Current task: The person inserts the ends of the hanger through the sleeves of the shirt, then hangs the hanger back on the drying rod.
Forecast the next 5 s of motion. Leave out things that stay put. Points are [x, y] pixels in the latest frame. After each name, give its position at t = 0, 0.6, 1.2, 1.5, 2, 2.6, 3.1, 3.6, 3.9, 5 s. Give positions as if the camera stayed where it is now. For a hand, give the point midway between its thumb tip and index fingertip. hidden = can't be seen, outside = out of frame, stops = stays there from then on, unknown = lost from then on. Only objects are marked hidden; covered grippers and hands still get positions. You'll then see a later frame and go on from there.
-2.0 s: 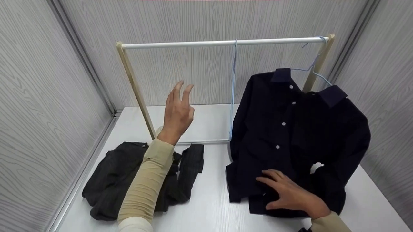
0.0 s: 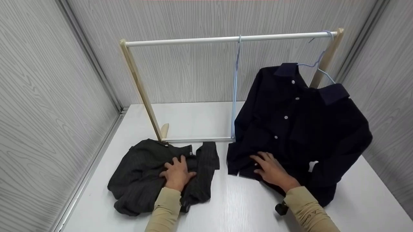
dark gray button-up shirt: [158, 177] [182, 175] [187, 175] [191, 176] [193, 178] [196, 178] [197, 178] [197, 179] [197, 178] [195, 175]
left hand: [187, 161] [210, 162] [211, 156] [199, 148] [199, 142] [199, 143] [197, 139] [195, 143] stops
right hand: [249, 160] [249, 160] [230, 153] [220, 148] [217, 156] [221, 156] [221, 153] [220, 154] [220, 153] [221, 147]

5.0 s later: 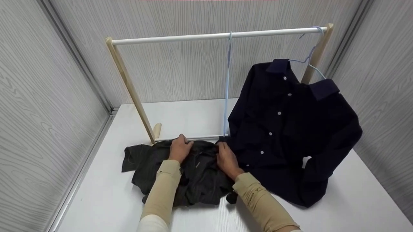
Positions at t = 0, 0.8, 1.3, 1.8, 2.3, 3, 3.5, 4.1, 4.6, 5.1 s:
left hand: [186, 140] [172, 143] [172, 142] [172, 134] [175, 132] [175, 133] [183, 137] [183, 139] stops
right hand: [215, 146] [217, 145] [219, 139] [214, 137] [225, 133] [236, 129] [235, 133] [234, 132] [233, 118] [222, 106]

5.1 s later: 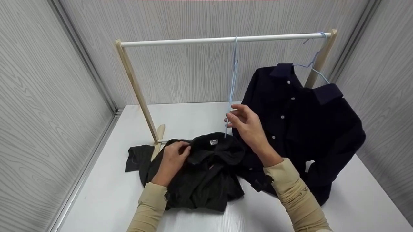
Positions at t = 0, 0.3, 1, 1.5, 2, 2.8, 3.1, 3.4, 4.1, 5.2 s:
light blue wire hanger: [233, 84] [232, 85] [227, 82] [228, 79] [229, 83] [233, 97] [239, 110] [248, 124] [245, 139] [233, 140]
left hand: [188, 143] [188, 143] [188, 144] [188, 144] [188, 144] [186, 143] [186, 141] [184, 140] [185, 137] [196, 138]
right hand: [226, 108] [221, 110] [225, 112] [228, 111] [231, 115] [259, 125] [271, 127] [282, 132] [281, 136] [272, 137]

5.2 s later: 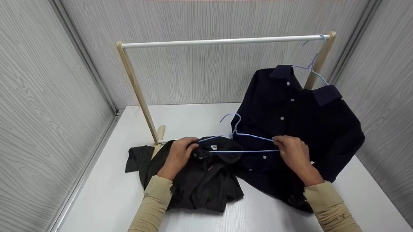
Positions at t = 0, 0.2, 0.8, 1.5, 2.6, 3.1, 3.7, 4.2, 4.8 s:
dark gray button-up shirt: [195, 175] [196, 174] [199, 173] [196, 172] [197, 173] [197, 173] [200, 172] [201, 171] [205, 169]
light blue wire hanger: [233, 141] [232, 141] [219, 140] [208, 136] [209, 137] [203, 137] [197, 138] [197, 140] [203, 141]
left hand: [196, 139] [200, 136] [218, 127] [207, 122] [210, 123] [206, 123] [197, 121] [196, 123] [203, 125]
right hand: [271, 138] [270, 137] [258, 136] [263, 140] [237, 148] [247, 141] [252, 135] [255, 136] [259, 131]

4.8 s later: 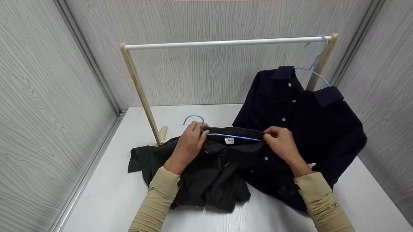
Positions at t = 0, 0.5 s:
right hand: [261, 131] [259, 123]

